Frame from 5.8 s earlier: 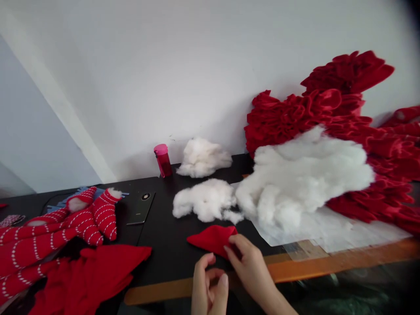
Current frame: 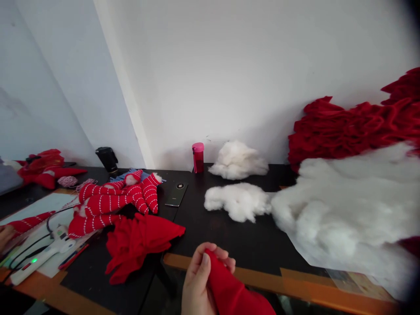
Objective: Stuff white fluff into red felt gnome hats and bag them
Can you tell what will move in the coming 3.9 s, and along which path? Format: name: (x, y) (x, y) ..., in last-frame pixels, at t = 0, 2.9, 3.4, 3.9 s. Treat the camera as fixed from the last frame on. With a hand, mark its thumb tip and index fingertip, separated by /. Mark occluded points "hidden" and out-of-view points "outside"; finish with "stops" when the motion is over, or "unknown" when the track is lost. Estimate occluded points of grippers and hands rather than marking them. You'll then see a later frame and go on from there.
red felt gnome hat: (233, 291) (230, 269) (237, 248) (253, 233)
left hand: (201, 250)/(200, 234) (199, 235)/(204, 237) (229, 215)/(227, 215) (252, 201)/(250, 201)

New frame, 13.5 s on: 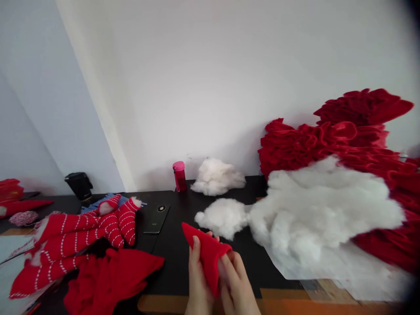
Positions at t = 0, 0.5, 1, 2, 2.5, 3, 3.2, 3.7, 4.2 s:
red felt gnome hat: (209, 253) (211, 254) (214, 256) (229, 270) (228, 272) (224, 269) (216, 267) (206, 265) (201, 257)
handful of white fluff: (223, 270) (219, 279) hidden hidden hidden hidden hidden (222, 283) (220, 265)
right hand: (222, 273)/(217, 251) (224, 284)/(214, 266) unknown

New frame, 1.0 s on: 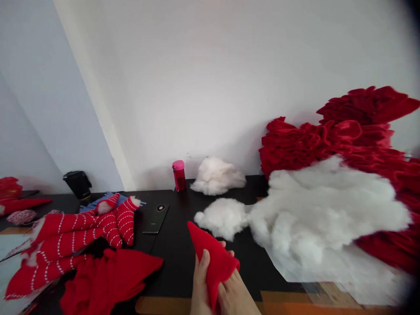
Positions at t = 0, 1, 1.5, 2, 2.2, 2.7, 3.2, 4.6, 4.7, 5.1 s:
red felt gnome hat: (214, 258) (229, 272) (228, 274) (224, 272) (216, 269) (206, 268) (201, 259) (202, 262) (201, 263) (207, 274)
handful of white fluff: hidden hidden hidden hidden hidden (221, 286) (220, 267) (222, 263) (222, 263) (211, 272)
left hand: (205, 248)/(213, 241) (213, 254)/(212, 244) (207, 252)/(216, 247) (208, 253)/(221, 249) (197, 247)/(212, 246) (194, 252)/(212, 252) (205, 262)/(214, 253) (195, 255)/(199, 244) (194, 253)/(199, 244) (192, 260)/(209, 256)

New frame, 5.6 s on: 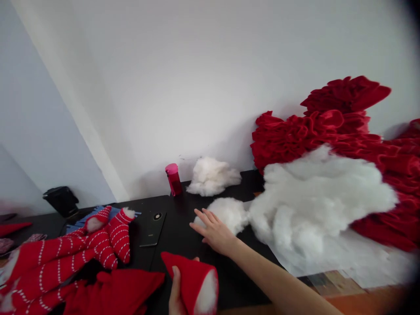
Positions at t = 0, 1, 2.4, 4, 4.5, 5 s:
red felt gnome hat: (191, 279) (222, 242) (218, 253) (227, 265) (225, 267) (226, 271)
handful of white fluff: (207, 293) (231, 262) hidden hidden hidden hidden
left hand: (180, 266)/(193, 262) (218, 224)/(217, 223) (211, 253)/(216, 238) (220, 253)/(213, 239) (207, 247)/(213, 240) (209, 254)/(212, 242)
right hand: (209, 238)/(193, 226) (234, 185)/(236, 187) (234, 281)/(213, 262) (227, 284)/(219, 270) (239, 291)/(214, 274) (237, 281)/(223, 265)

